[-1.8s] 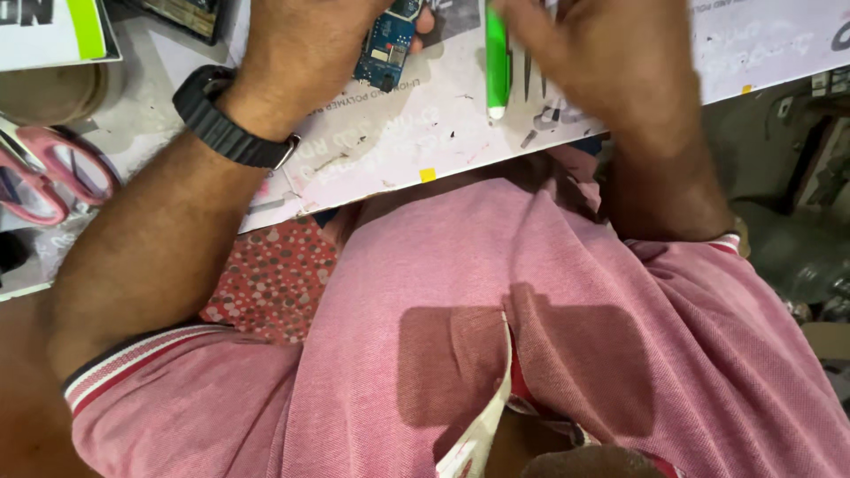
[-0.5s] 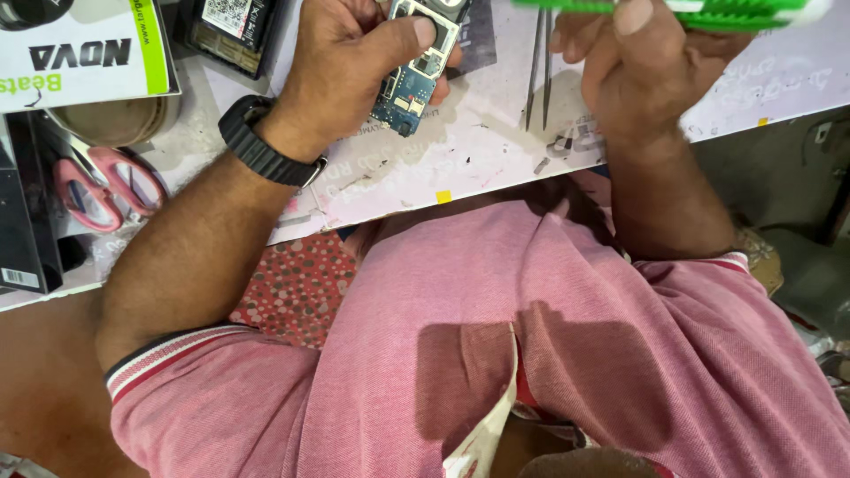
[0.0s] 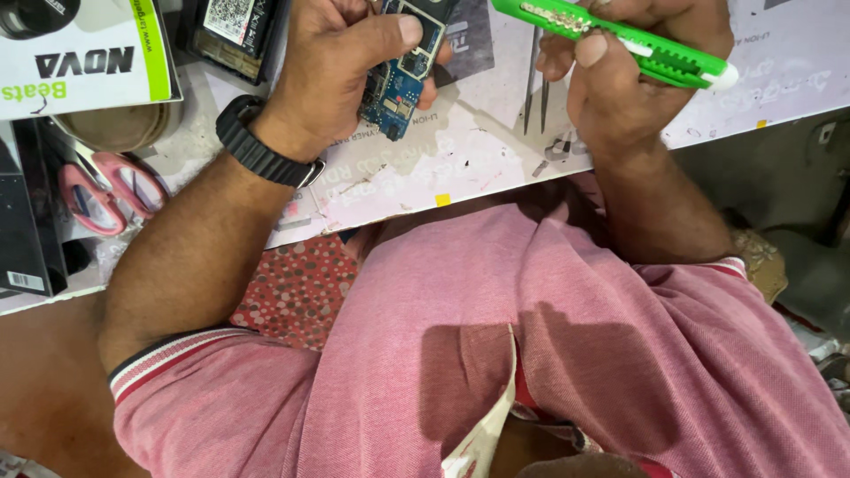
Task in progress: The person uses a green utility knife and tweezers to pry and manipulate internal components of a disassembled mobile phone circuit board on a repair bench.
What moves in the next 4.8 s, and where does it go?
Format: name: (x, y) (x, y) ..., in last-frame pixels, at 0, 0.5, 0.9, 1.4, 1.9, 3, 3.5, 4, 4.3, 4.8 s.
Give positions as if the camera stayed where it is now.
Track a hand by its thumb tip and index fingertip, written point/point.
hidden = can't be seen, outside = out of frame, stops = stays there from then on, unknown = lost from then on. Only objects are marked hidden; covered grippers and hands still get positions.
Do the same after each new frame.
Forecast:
blue phone circuit board: (408, 60) (410, 61) (411, 61) (413, 61) (407, 46) (383, 54) (379, 59) (393, 68) (395, 70) (402, 73)
green utility knife: (614, 37) (621, 15) (712, 5) (706, 14) outside (620, 14) (582, 48) (508, 38) (460, 73) (460, 73)
left hand: (411, 25)/(429, 26) (414, 28)/(432, 26) (414, 30)/(431, 25) (416, 28)/(433, 27) (414, 37)/outside outside/(436, 11) (374, 4)/(432, 24) (402, 36)/(419, 49) (408, 40)/(419, 55) (410, 46)/(425, 59)
right hand: (599, 42)/(614, 12) (609, 2)/outside outside outside/(596, 9) outside (599, 18)/outside (524, 31)/(518, 43) (470, 40)/(493, 37) outside/(543, 31) (466, 34)/(460, 54)

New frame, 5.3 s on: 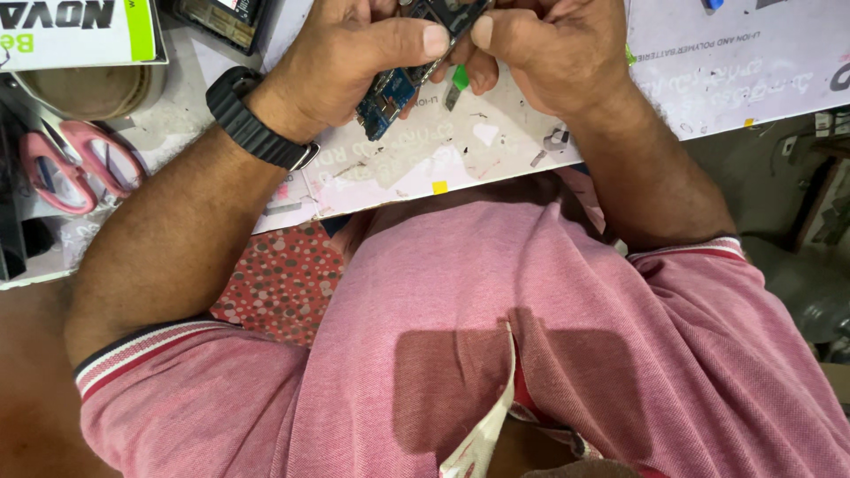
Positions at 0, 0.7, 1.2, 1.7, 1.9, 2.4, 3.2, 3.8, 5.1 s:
blue phone circuit board: (422, 56) (425, 60) (411, 68) (409, 68) (414, 63) (409, 56) (412, 52) stops
metal tweezers: (570, 76) (570, 76) (570, 76) (596, 53) (590, 43) (614, 47) (569, 102) (564, 85) (608, 58)
left hand: (440, 40)/(445, 39) (450, 46)/(449, 56) (437, 36)/(440, 44) (429, 34)/(428, 48) (435, 28)/(433, 36) (436, 18)/(442, 24) (428, 3)/(441, 35) outside/(440, 30) (431, 4)/(455, 30)
right hand: (487, 24)/(471, 27) (487, 30)/(474, 44) unknown

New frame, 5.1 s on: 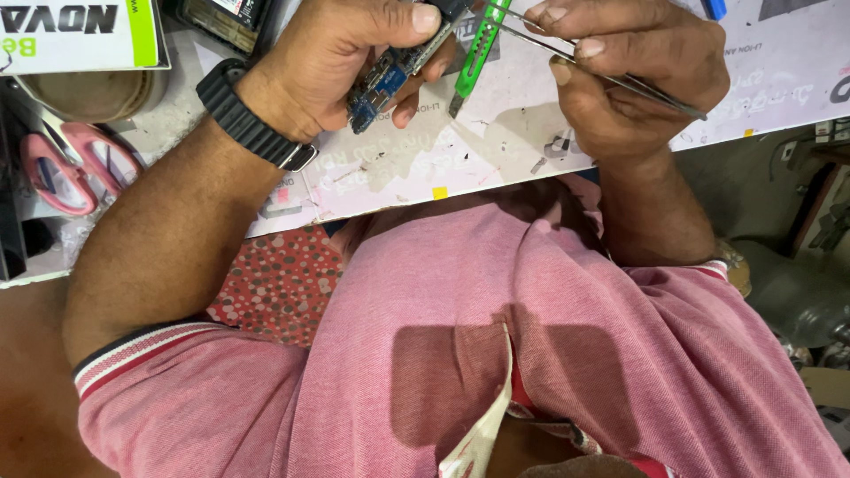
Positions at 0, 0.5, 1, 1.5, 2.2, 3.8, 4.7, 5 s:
green utility knife: (481, 48) (481, 48) (481, 48) (481, 48) (481, 48) (589, 7) (636, 85) (627, 67)
metal tweezers: (595, 66) (598, 63) (601, 49) (605, 33) (607, 22) (514, 88) stops
left hand: (425, 11)/(449, 36) (426, 13)/(451, 45) (425, 15)/(445, 46) (426, 17)/(444, 34) (424, 29)/(451, 30) outside/(413, 26) outside/(421, 38) (414, 4)/(424, 46)
right hand: (552, 52)/(583, 49) (561, 45)/(587, 49) (559, 35)/(585, 32) (572, 21)/(589, 21) (586, 25)/(601, 13) (572, 34)/(568, 2) (591, 81)/(580, 16) (539, 41)/outside

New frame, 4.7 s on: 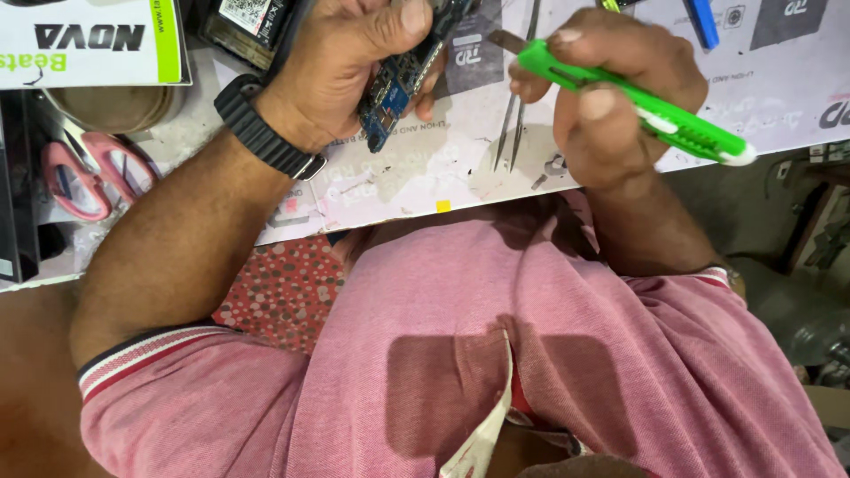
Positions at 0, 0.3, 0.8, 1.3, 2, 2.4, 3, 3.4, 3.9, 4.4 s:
blue phone circuit board: (412, 66) (415, 67) (420, 69) (425, 69) (429, 76) (427, 84) (433, 87) (434, 90) (438, 90) (411, 69)
green utility knife: (627, 100) (620, 83) (624, 79) (626, 81) (641, 31) (636, 40) (621, 39) (525, 42) (533, 45) (535, 56)
left hand: (416, 9)/(427, 54) (422, 23)/(429, 61) (433, 29)/(440, 48) (437, 34)/(447, 39) (449, 49)/(447, 58) (443, 64)/(446, 56) (452, 67)/(448, 73) (454, 72)/(451, 71) (455, 76)/(453, 73) (423, 32)/(438, 43)
right hand: (586, 95)/(575, 37) (538, 59)/(553, 19) (537, 48)/(550, 13) (533, 48)/(549, 22) (559, 41)/(553, 38) (555, 41)/(552, 54) (560, 35)/(554, 48) (556, 29)/(546, 44) (553, 39)/(556, 42) (478, 83)/(518, 84)

